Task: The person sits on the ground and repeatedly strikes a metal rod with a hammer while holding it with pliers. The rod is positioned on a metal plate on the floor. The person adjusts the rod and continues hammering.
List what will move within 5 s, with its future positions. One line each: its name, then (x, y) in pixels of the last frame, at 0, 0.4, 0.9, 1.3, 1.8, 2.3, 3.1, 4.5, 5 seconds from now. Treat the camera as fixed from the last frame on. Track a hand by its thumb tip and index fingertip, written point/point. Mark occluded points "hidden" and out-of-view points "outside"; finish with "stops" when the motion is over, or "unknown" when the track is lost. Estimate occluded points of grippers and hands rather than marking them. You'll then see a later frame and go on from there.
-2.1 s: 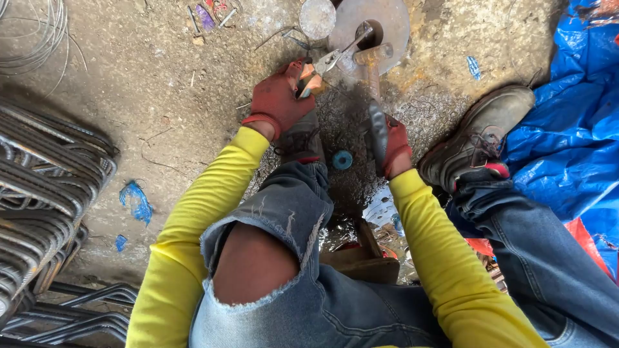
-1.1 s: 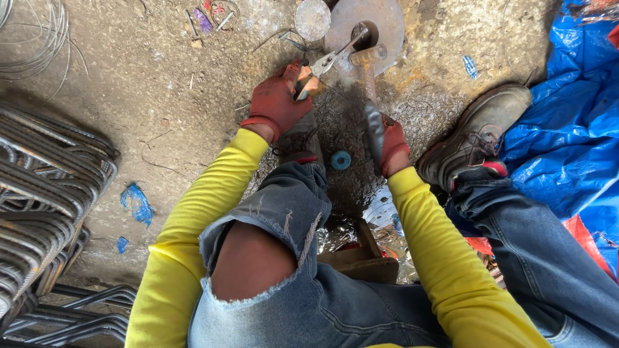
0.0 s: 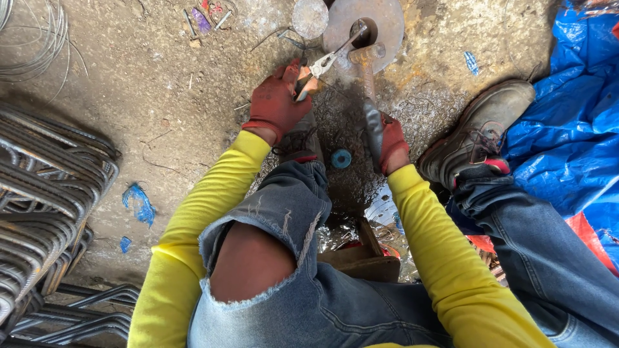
hammer with wrapped wooden handle: (368, 93) (360, 101) (402, 131) (370, 89) (365, 84) stops
right hand: (368, 115)/(360, 121) (355, 116)/(358, 121) (352, 116)/(356, 123) (369, 108)/(374, 105) (372, 102)/(373, 102) (370, 96)/(368, 99) (365, 96)/(365, 111) (366, 104)/(373, 108) (367, 110)/(376, 105)

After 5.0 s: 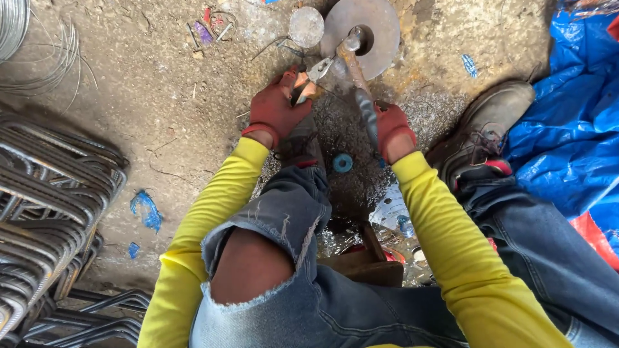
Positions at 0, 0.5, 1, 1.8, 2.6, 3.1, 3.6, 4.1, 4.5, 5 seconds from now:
hammer with wrapped wooden handle: (362, 89) (363, 91) (363, 105) (373, 99) (365, 89) (365, 90) (361, 102) (355, 99) (362, 93) (360, 92)
right hand: (364, 114)/(373, 109) (360, 117)/(371, 105) (365, 116)/(364, 123) (365, 118)/(369, 119) (368, 109)/(369, 114) (365, 110)/(365, 115) (362, 115)/(366, 114) (358, 117)/(361, 119) (365, 114)/(369, 113) (363, 112)/(363, 112)

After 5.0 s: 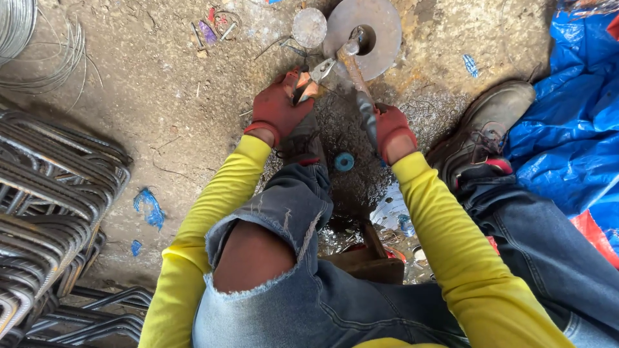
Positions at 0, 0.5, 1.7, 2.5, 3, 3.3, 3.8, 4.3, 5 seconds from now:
right hand: (364, 110)/(364, 111) (364, 109)/(360, 109) (371, 122)/(371, 114) (370, 122)/(370, 119) (365, 112)/(363, 112) (367, 110)/(363, 112) (368, 111)/(364, 113) (365, 110)/(364, 112) (361, 101)/(361, 119)

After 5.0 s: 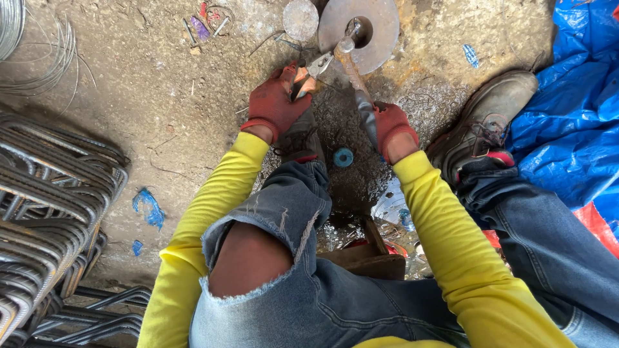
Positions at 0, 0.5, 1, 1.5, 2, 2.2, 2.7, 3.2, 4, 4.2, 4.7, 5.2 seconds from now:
right hand: (358, 96)/(359, 114) (364, 108)/(369, 111) (365, 110)/(369, 120) (361, 107)/(361, 105) (363, 103)/(362, 103) (364, 104)/(363, 105) (363, 104)/(361, 106) (364, 106)/(360, 107) (375, 115)/(372, 112) (364, 103)/(370, 104) (364, 107)/(367, 109) (355, 107)/(362, 108)

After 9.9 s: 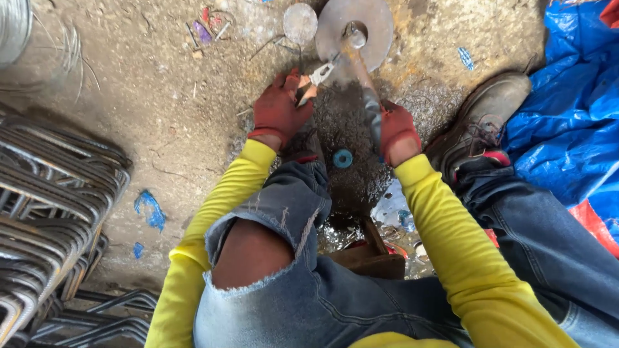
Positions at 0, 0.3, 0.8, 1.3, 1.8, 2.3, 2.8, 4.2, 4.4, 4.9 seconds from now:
hammer with wrapped wooden handle: (368, 87) (368, 89) (366, 89) (368, 90) (368, 90) (368, 90) (370, 101) (365, 92) stops
right hand: (366, 118)/(369, 113) (370, 110)/(373, 108) (368, 108)/(371, 109) (366, 107)/(368, 112) (363, 106)/(368, 110) (364, 105)/(368, 109) (370, 114)/(380, 127) (360, 113)/(362, 115) (359, 114)/(362, 118) (365, 99)/(365, 123)

